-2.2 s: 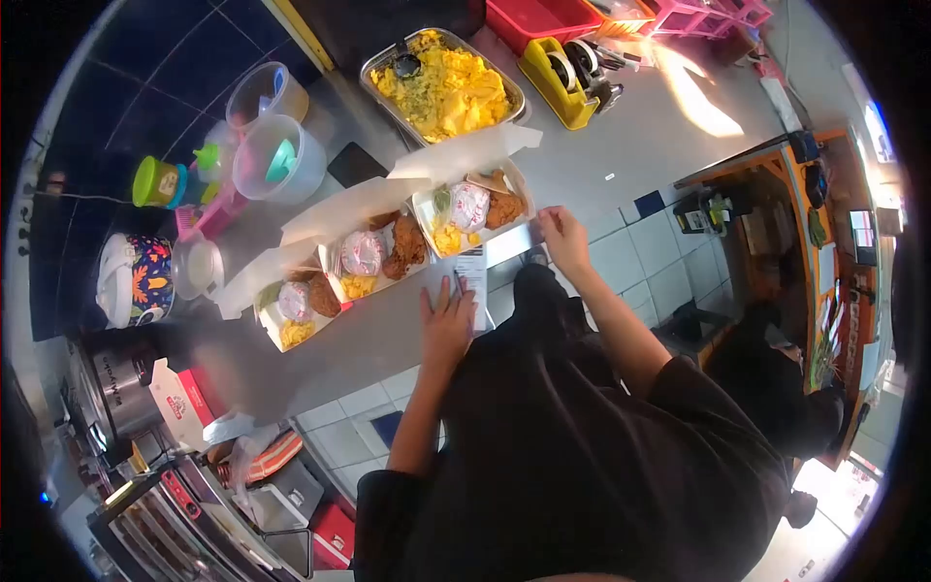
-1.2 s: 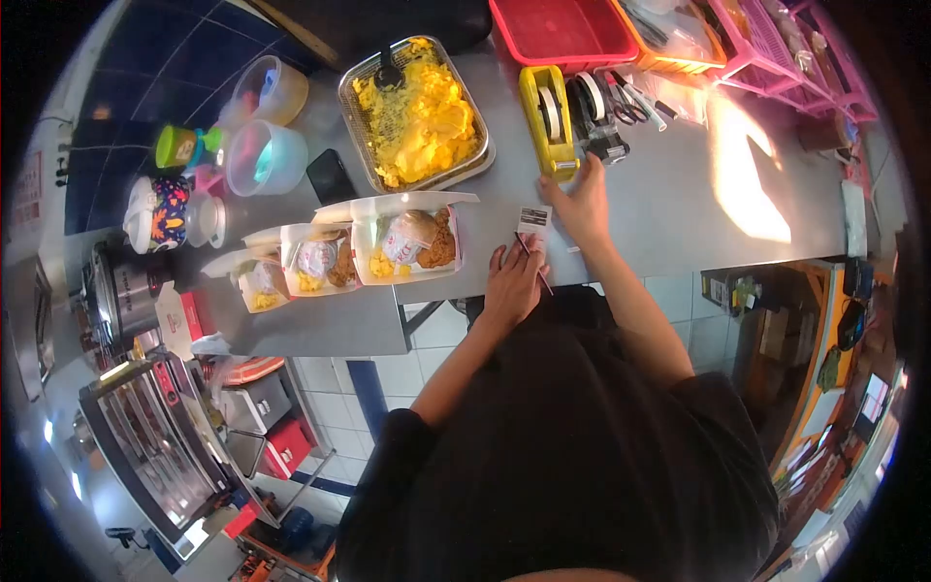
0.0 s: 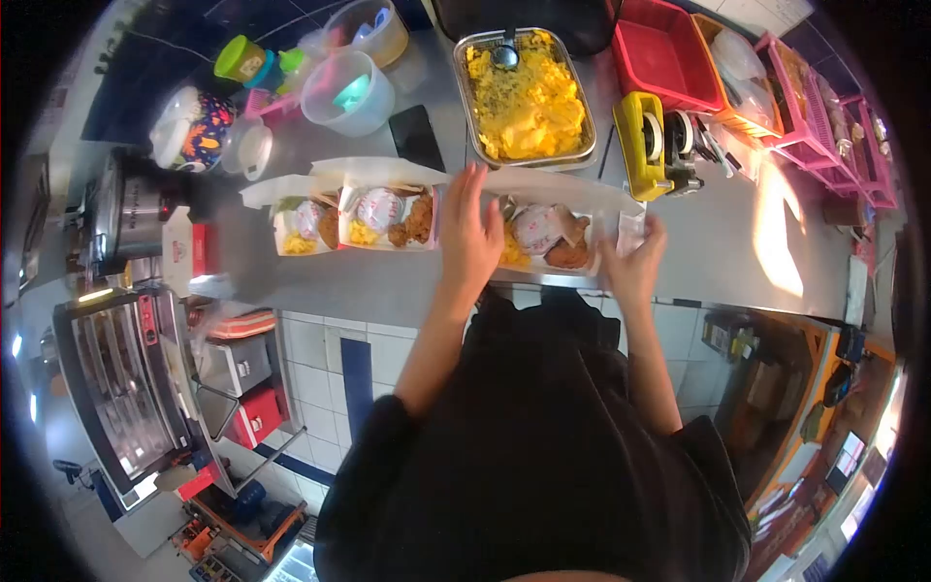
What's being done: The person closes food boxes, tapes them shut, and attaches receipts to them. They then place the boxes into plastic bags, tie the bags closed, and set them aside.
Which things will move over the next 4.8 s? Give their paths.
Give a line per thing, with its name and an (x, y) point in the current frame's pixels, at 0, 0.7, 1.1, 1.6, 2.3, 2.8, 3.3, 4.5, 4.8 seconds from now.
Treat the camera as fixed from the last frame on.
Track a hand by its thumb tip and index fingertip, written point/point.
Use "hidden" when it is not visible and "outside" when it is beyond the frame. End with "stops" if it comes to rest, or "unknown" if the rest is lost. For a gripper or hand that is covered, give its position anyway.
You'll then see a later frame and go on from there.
red and white meal box: (545, 233) (551, 243) (546, 247) (541, 251) (538, 245) (533, 239) (535, 239) (541, 232) (675, 248)
left hand: (492, 193)/(483, 169) (495, 243)/(497, 218) (490, 257)/(489, 231) (508, 238)/(499, 247) (515, 282)/(543, 225) (661, 167)/(653, 172) (671, 203)/(668, 205) (457, 249)/(441, 255) (444, 234)/(434, 238)
right hand: (606, 231)/(642, 210) (603, 263)/(597, 233) (599, 272)/(592, 244) (591, 240)/(589, 240) (560, 283)/(548, 239) (556, 257)/(544, 234) (551, 275)/(543, 238) (539, 271)/(542, 225) (671, 274)/(706, 241)

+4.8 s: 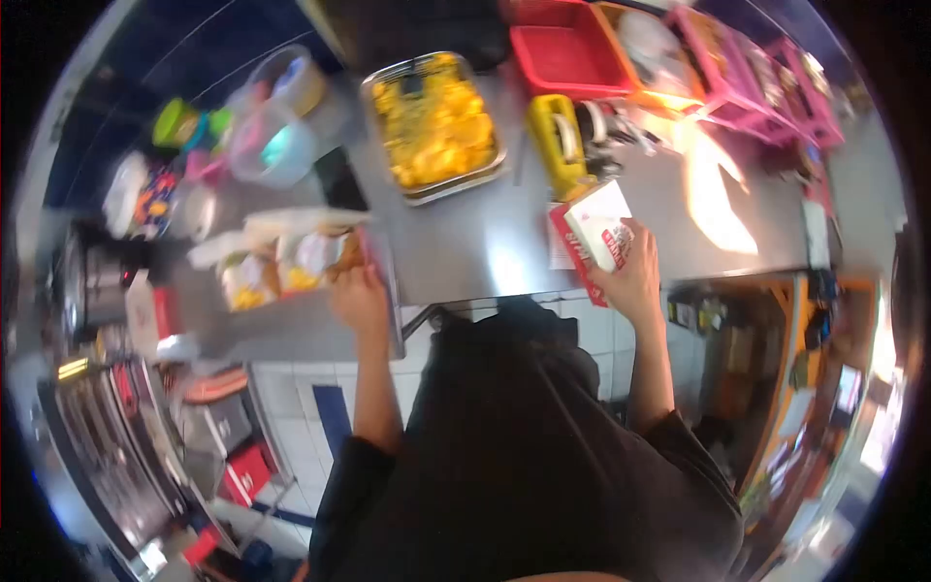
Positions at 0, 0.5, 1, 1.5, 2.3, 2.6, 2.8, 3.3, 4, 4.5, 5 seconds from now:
red and white meal box: (598, 237) (660, 242) stops
red and white meal box: (323, 255) (423, 249) (423, 256) (423, 258) (424, 261) (425, 257) (415, 261) (425, 261) (416, 263) (418, 258) (676, 227)
red and white meal box: (249, 276) (249, 276) (249, 276) (249, 276) (249, 276) (249, 276) (249, 276) (249, 276) (249, 276) (249, 276) (281, 278)
left hand: (372, 267)/(363, 273) (427, 261)/(404, 242) (385, 275)/(376, 257) (379, 289)/(386, 282) (402, 303)/(402, 238) (425, 290)/(418, 240) (565, 182)/(555, 192) (580, 199)/(570, 203) (419, 290)/(421, 306) (292, 297)/(285, 303) (323, 276)/(321, 280)
right hand: (595, 263)/(625, 222) (603, 230)/(633, 186) (473, 273)/(461, 233) (476, 277)/(460, 247) (462, 284)/(419, 248) (441, 296)/(422, 249) (431, 290)/(419, 256) (439, 295)/(423, 260) (432, 292)/(416, 256) (417, 295)/(406, 249) (657, 232)/(693, 211)

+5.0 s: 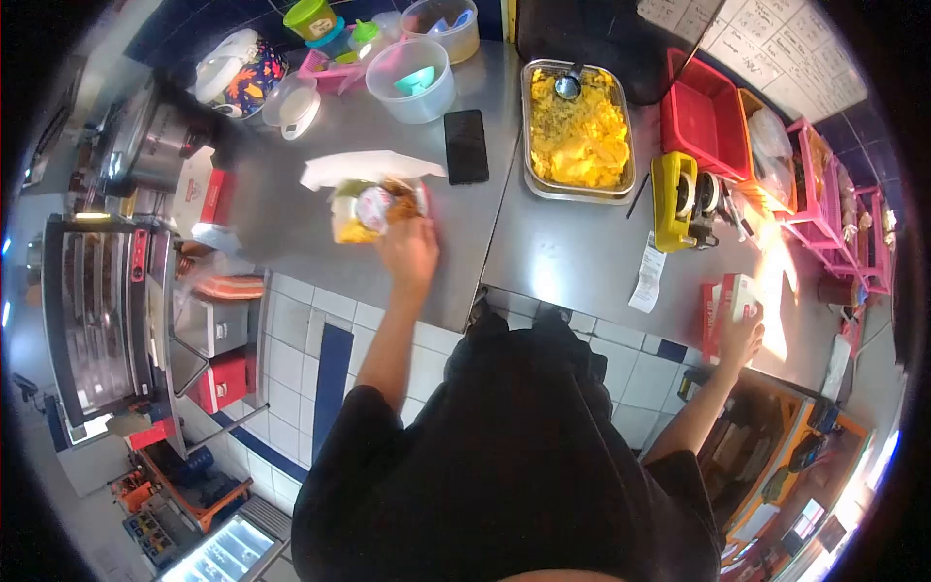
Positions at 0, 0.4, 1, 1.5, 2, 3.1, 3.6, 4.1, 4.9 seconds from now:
red and white meal box: (378, 208) (520, 242) (536, 241) (528, 241) (528, 243) (534, 247) (541, 258) (537, 253) (569, 254)
left hand: (427, 223)/(423, 226) (556, 253)/(552, 246) (481, 213)/(490, 204) (485, 247)/(479, 229) (474, 245)/(483, 234) (580, 264)/(581, 224) (692, 236)/(691, 241) (594, 259)/(590, 278) (517, 289)/(500, 293)
right hand: (725, 309)/(758, 303) (677, 255)/(712, 230) (596, 233)/(601, 191) (549, 275)/(582, 238) (581, 264)/(578, 237) (538, 284)/(539, 238) (554, 292)/(561, 249) (552, 282)/(557, 246) (559, 291)/(587, 241)

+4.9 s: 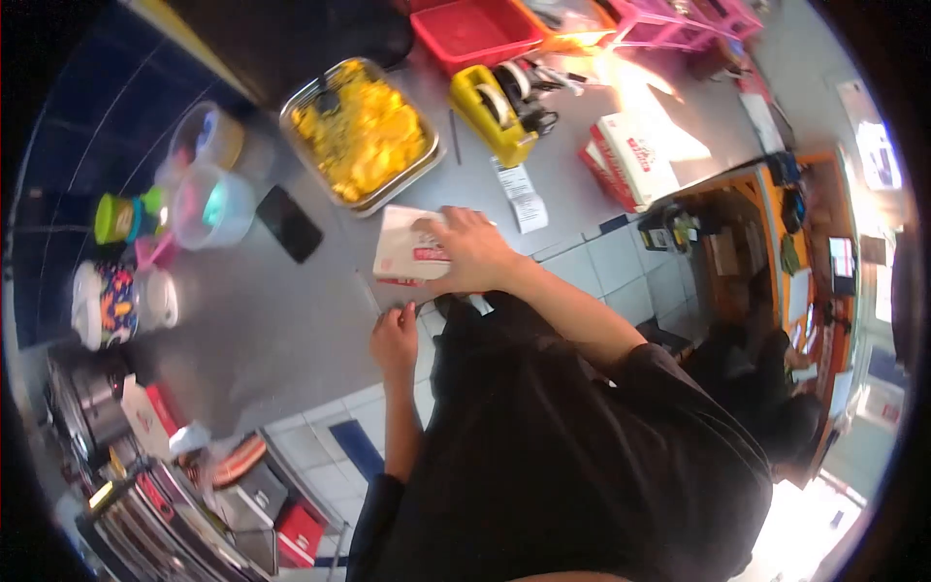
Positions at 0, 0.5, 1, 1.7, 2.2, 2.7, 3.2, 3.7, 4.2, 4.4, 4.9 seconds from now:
red and white meal box: (422, 246) (653, 125) (643, 150) (619, 143) (626, 153) stops
long printed receipt: (521, 196) (521, 196) (522, 192) (671, 138) (666, 148) (662, 151) (669, 154) (675, 147) (673, 143) (675, 143) (686, 142)
left hand: (411, 305)/(402, 318) (450, 260)/(443, 267) (502, 189)/(488, 195) (654, 141)/(641, 133) (517, 132)/(497, 139) (533, 157)/(530, 167) (649, 120)/(632, 117) (571, 146)/(544, 147) (521, 149)/(522, 151) (531, 169)/(525, 177) (652, 199)/(639, 200)
right hand: (435, 287)/(422, 225) (647, 143)/(668, 110) (677, 127)/(662, 115) (666, 149)/(643, 144) (646, 160)/(657, 123) (644, 161)/(654, 125) (648, 155)/(665, 115) (647, 158)/(664, 118) (650, 153)/(671, 119) (648, 160)/(654, 136) (650, 179)/(650, 147)

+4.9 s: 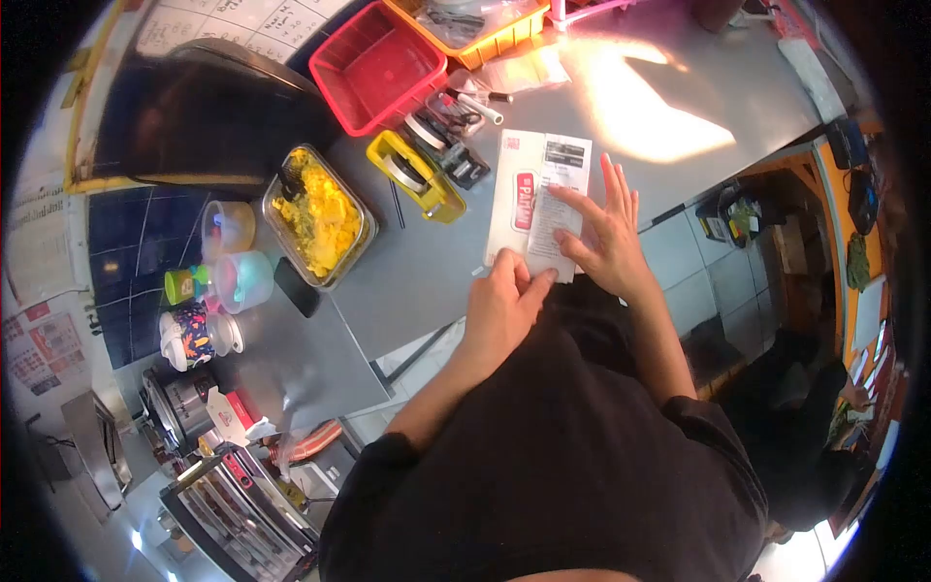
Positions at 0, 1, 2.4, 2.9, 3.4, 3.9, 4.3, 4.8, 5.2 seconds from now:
red and white meal box: (537, 204) (565, 196) hidden (648, 62) stops
red and white meal box with chicken and rice: (231, 413) (231, 413) (231, 413) (231, 410) (291, 377) (393, 292) (376, 301) (382, 296) (382, 296)
long printed receipt: (557, 208) (603, 195) hidden hidden hidden (623, 65) stops
printed receipt with black header: hidden hidden hidden hidden (266, 390) (266, 390) (372, 308) (370, 313) (373, 334)
left hand: (551, 274)/(523, 284) (530, 220)/(553, 196) (240, 446)/(240, 450) (239, 421)/(242, 424) (297, 374)/(309, 375) (351, 339)/(338, 335) (321, 357)/(308, 348) (307, 350)/(296, 339) (321, 373)/(310, 339)
right hand: (560, 240)/(557, 195) (624, 218)/(603, 184) (564, 340)/(579, 318) (470, 383)/(479, 365) (369, 365)/(373, 351) (393, 290)/(407, 284) (354, 317)/(362, 308) (356, 309)/(349, 307) (315, 331)/(311, 334)

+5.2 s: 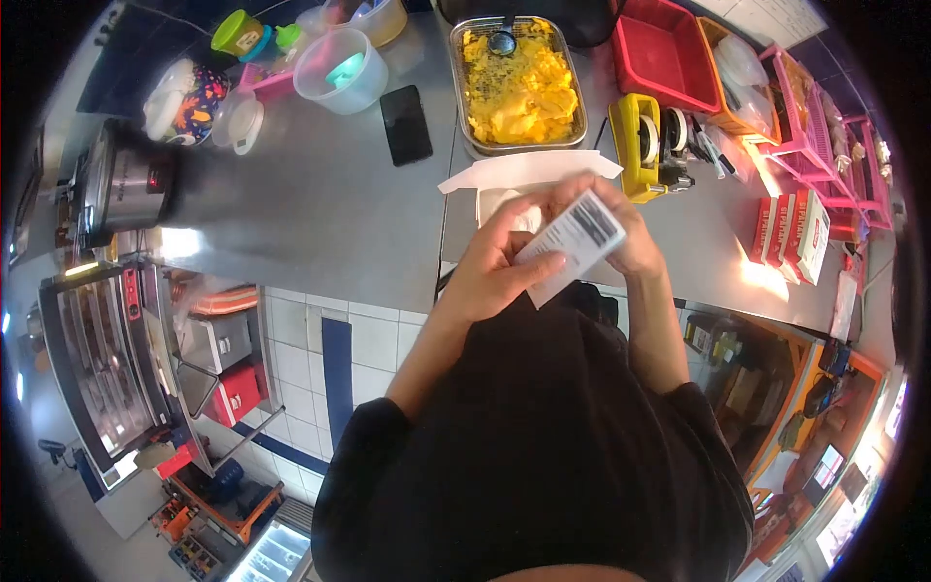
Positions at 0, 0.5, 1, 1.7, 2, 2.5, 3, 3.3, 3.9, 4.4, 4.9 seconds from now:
printed receipt with black header: (570, 247) (568, 234) (573, 237) (574, 242) (574, 243) (576, 243) (572, 244) (569, 244) (575, 334) (567, 408) (423, 508)
left hand: (556, 255)/(550, 204) (588, 278)/(576, 207) (598, 296)/(574, 194) (596, 299)/(574, 195) (593, 301)/(570, 196) (592, 301)/(572, 196) (581, 300)/(564, 198) (576, 302)/(559, 198) (621, 350)/(626, 337) (613, 417)/(614, 405) (629, 236)/(624, 231)
right hand: (581, 205)/(562, 201) (590, 184)/(612, 143) (625, 195)/(633, 151) (628, 203)/(640, 161) (642, 217)/(658, 188) (643, 230)/(637, 178) (624, 231)/(631, 185) (614, 248)/(623, 184) (653, 359)/(624, 346) (615, 433)/(610, 427) (475, 502)/(476, 499)

